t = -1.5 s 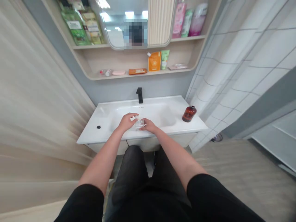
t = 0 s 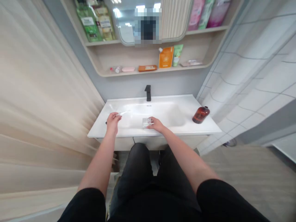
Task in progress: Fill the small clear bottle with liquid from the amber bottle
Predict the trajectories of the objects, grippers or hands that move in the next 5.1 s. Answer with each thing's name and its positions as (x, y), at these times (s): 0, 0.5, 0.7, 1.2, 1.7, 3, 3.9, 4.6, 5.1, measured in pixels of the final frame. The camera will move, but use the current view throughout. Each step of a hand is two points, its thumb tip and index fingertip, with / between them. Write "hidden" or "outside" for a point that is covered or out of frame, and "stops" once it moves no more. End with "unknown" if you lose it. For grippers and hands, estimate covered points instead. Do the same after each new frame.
small clear bottle: (147, 123) (146, 122) (146, 123) (146, 124) (143, 121) (142, 119) (139, 118) (143, 113) (143, 113)
white pump top with tube: (118, 115) (103, 119) (104, 120) (102, 119) (106, 118) hidden hidden hidden hidden
amber bottle: (200, 115) (200, 115) (200, 115) (200, 115) (200, 115) hidden (155, 117) (154, 118) (153, 119)
left hand: (120, 115)/(118, 113) (104, 121)/(103, 119) (105, 121)/(104, 120) (104, 120)/(103, 118) (139, 128)/(138, 115) (144, 124)/(140, 116) (141, 122)/(138, 115) (145, 117)/(142, 109) (145, 119)/(143, 110)

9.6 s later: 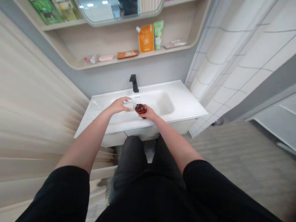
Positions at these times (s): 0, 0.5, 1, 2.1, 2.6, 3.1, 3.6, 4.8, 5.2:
small clear bottle: (129, 105) (129, 105) (129, 105) (130, 105) (130, 103) (130, 103) (131, 101) (136, 98) (138, 98)
left hand: (131, 110)/(131, 100) (130, 110)/(131, 100) (130, 110)/(131, 100) (130, 110)/(132, 100) (131, 110)/(133, 100) (130, 109)/(133, 99) (131, 108)/(134, 98) (134, 104)/(140, 95) (136, 102)/(142, 95)

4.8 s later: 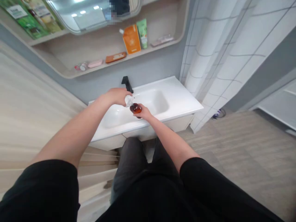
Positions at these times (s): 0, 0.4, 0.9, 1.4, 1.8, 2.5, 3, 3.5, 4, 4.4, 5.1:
small clear bottle: (129, 100) (130, 99) (133, 98) (134, 98) (134, 98) (127, 102) (115, 115) (118, 115) (119, 115) (125, 117) (129, 114)
amber bottle: (136, 110) (136, 109) (137, 108) (137, 108) (137, 108) (137, 110) (138, 109) (171, 93) (176, 93) (179, 93) (179, 93)
left hand: (126, 106)/(132, 97) (128, 104)/(134, 96) (131, 103)/(138, 95) (133, 102)/(139, 96) (133, 103)/(139, 97) (127, 109)/(129, 98) (120, 118)/(114, 116) (122, 119)/(116, 116) (122, 119)/(116, 116) (126, 121)/(123, 113) (89, 117)/(89, 115)
right hand: (133, 116)/(135, 106) (133, 115)/(136, 105) (134, 114)/(137, 104) (133, 114)/(137, 104) (133, 114)/(137, 104) (133, 116)/(136, 106) (134, 114)/(138, 106) (165, 96)/(173, 90) unknown

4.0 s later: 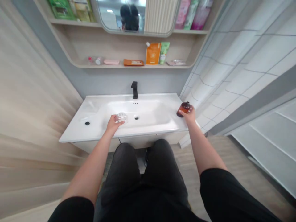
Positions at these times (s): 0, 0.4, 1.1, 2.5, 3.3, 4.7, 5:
small clear bottle: (121, 118) (127, 120) (132, 119) stops
white pump top with tube: hidden (84, 119) (82, 114) (122, 110) (128, 117) stops
left hand: (125, 122)/(118, 117) (128, 125)/(126, 117) (89, 113)/(89, 110) (123, 112)/(124, 111) (129, 116)/(127, 112) stops

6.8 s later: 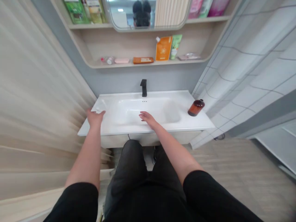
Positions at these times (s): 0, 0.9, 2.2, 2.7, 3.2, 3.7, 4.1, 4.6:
small clear bottle: (110, 111) (100, 110) stops
white pump top with tube: (104, 110) (94, 108) stops
amber bottle: (196, 108) (196, 108) (195, 106) (160, 111) (145, 116) stops
small black cap: hidden (99, 120) (128, 117) (132, 117) (144, 108) (144, 110) stops
right hand: (139, 117)/(140, 113) (139, 118)/(139, 115) (188, 107)/(194, 104) (155, 115)/(160, 108) (140, 120)/(143, 112) (141, 120)/(145, 113) stops

